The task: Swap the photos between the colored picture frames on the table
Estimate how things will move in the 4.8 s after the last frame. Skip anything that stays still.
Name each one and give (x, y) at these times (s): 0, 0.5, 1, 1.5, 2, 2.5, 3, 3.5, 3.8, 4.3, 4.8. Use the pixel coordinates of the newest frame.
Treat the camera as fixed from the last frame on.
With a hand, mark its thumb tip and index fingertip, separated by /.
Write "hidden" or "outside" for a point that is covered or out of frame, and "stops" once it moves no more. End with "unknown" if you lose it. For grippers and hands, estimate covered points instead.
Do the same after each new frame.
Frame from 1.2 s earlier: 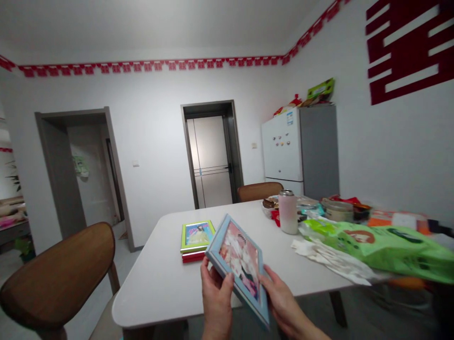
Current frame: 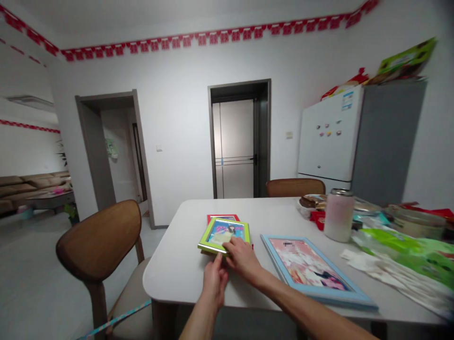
lime green picture frame: (225, 236) (256, 278) (249, 301) (248, 297) (246, 294) (244, 293) (243, 291) (246, 293) (261, 331) (245, 290) (250, 285)
brown backing board with stand: hidden (255, 275) (248, 300) (247, 295) (241, 292) (241, 290) (240, 293) (242, 290) (235, 274) (189, 285) (182, 286)
photo of woman on blue background: (226, 234) hidden hidden hidden hidden hidden hidden hidden hidden (241, 284) (238, 274)
left hand: (224, 252)/(225, 254) (262, 314)/(260, 283) outside/(283, 328) outside/(238, 322) outside/(229, 310) outside/(231, 308) outside/(232, 307) outside/(234, 311) (223, 300)/(215, 276) (171, 284)/(170, 274) (259, 320)/(246, 279)
right hand: (230, 258)/(224, 251) (273, 255)/(257, 248) (275, 294)/(266, 286) (263, 282)/(261, 290) (240, 281)/(237, 285) (225, 273)/(226, 281) (229, 257)/(229, 252) (251, 295)/(247, 290) (237, 277)/(235, 276) (271, 291)/(266, 272) (268, 273)/(265, 252)

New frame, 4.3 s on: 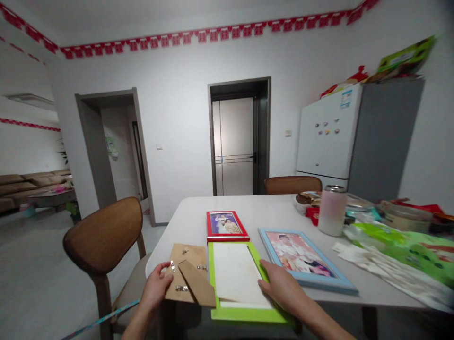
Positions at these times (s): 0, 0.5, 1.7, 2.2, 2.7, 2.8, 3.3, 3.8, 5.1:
brown backing board with stand: (189, 274) (182, 274) (182, 274) (182, 274) (182, 274) (182, 274) (182, 274) (182, 274) (207, 267)
photo of woman on blue background: (238, 274) (235, 264) (200, 274) (240, 261) (243, 276) (243, 275) (247, 273) (241, 274) (244, 265)
left hand: (172, 274)/(171, 264) (253, 302)/(242, 267) (186, 277)/(175, 265) (256, 300)/(262, 271) (230, 321)/(216, 282) (232, 327)/(219, 285) (231, 330)/(219, 283) (230, 332)/(224, 291) (193, 297)/(198, 276)
right hand: (265, 279)/(261, 262) (262, 262)/(260, 243) (242, 275)/(238, 260) (250, 256)/(239, 250) (257, 275)/(245, 259) (255, 274)/(243, 258) (260, 269)/(246, 255) (252, 265)/(244, 257) (221, 297)/(211, 267)

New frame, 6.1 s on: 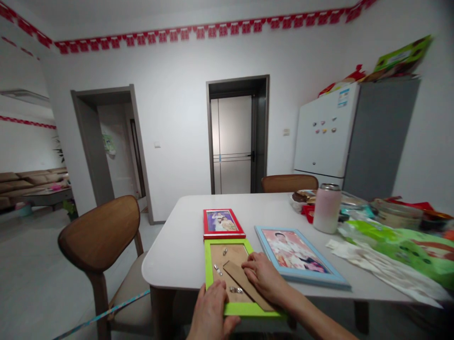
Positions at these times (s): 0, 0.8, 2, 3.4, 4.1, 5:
lime green picture frame: (236, 274) (235, 275) (234, 277) (288, 235) (294, 250) (294, 250)
photo of woman on blue background: hidden hidden hidden (288, 234) (293, 249) (293, 249)
red picture frame: (223, 222) (223, 222) (223, 222) (223, 222) (223, 222) (223, 240)
left hand: (234, 323)/(230, 290) (235, 322)/(230, 289) (231, 329)/(227, 292) (271, 252)/(258, 233) (242, 262)/(233, 248) (226, 272)/(221, 250)
right hand: (246, 267)/(245, 274) (240, 294)/(237, 303) (225, 254)/(224, 257) (311, 238)/(307, 229) unknown

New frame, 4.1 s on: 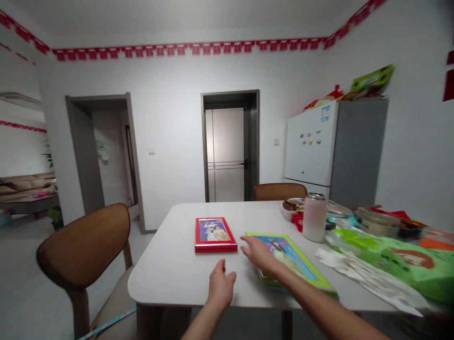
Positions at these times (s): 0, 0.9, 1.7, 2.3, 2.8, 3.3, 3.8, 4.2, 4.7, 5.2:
red picture frame: (215, 232) (213, 251) (222, 296) (222, 295) (221, 294) (222, 294) (220, 285) (221, 284) (228, 313) (225, 287)
brown backing board with stand: hidden (202, 250) (220, 296) (217, 294) (214, 284) (215, 295) (213, 285) (216, 283) (198, 269) (165, 286)
left hand: (234, 274)/(225, 259) (216, 285)/(211, 262) outside/(245, 321) outside/(210, 313) outside/(211, 307) outside/(211, 307) outside/(214, 305) (214, 336)/(211, 293) (192, 277)/(187, 261) (150, 290)/(149, 274)

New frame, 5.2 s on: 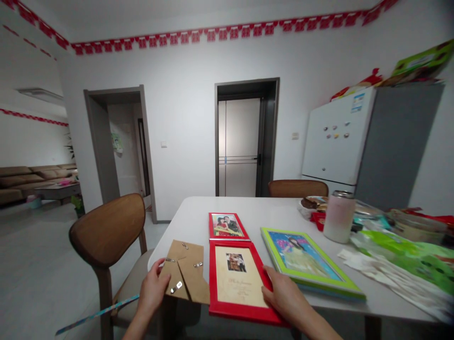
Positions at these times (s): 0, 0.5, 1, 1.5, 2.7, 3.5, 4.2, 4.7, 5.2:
red picture frame: (240, 278) (241, 262) (242, 277) (243, 280) (245, 278) (238, 276) stops
brown backing board with stand: (185, 271) (171, 265) (171, 265) (171, 265) (171, 265) (185, 273) (237, 273) (243, 273) (237, 275)
wedding photo with purple background: (239, 276) (234, 256) (201, 270) (203, 274) (248, 271) (237, 273) hidden hidden hidden
left hand: (168, 274)/(167, 259) (248, 280)/(235, 250) (181, 276)/(173, 261) (185, 295)/(185, 275) (222, 283)/(213, 263) (170, 308)/(175, 274) (228, 305)/(227, 281) (242, 321)/(237, 294) (239, 317)/(231, 287)
right hand: (268, 287)/(261, 269) (256, 258)/(257, 237) (268, 277)/(264, 261) (263, 280)/(258, 270) (259, 258)/(247, 249) (216, 268)/(216, 261) (257, 291)/(246, 277) (256, 272)/(249, 270) (253, 276)/(247, 278)

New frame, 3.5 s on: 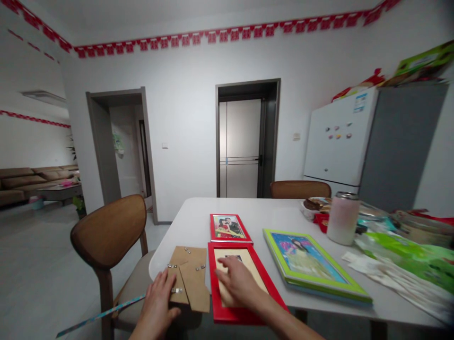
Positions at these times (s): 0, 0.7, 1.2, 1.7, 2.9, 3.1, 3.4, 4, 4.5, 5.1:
red picture frame: (241, 279) (241, 279) (243, 277) (242, 279) (241, 281) (242, 285) (242, 287) (250, 247) (306, 249) (309, 255)
brown backing board with stand: (187, 276) (241, 277) (247, 276) (241, 278) (236, 271) (236, 286) (236, 285) hidden hidden hidden
wedding photo with purple background: (240, 276) hidden hidden hidden hidden hidden hidden hidden (304, 248) (308, 253)
left hand: (172, 311)/(177, 276) (231, 309)/(230, 284) (246, 325)/(240, 297) (242, 322)/(234, 290) (240, 333)/(232, 294) (240, 339)/(231, 295) outside/(233, 298) (258, 277)/(253, 263) (288, 273)/(280, 254) (239, 273)/(234, 255)
right hand: (219, 271)/(219, 263) (261, 295)/(249, 280) (259, 275)/(252, 273) (256, 279)/(250, 280) (223, 272)/(222, 280) (229, 257)/(228, 261) (231, 250)/(232, 253) (263, 268)/(253, 262) (327, 248)/(318, 241) (236, 248)/(230, 236)

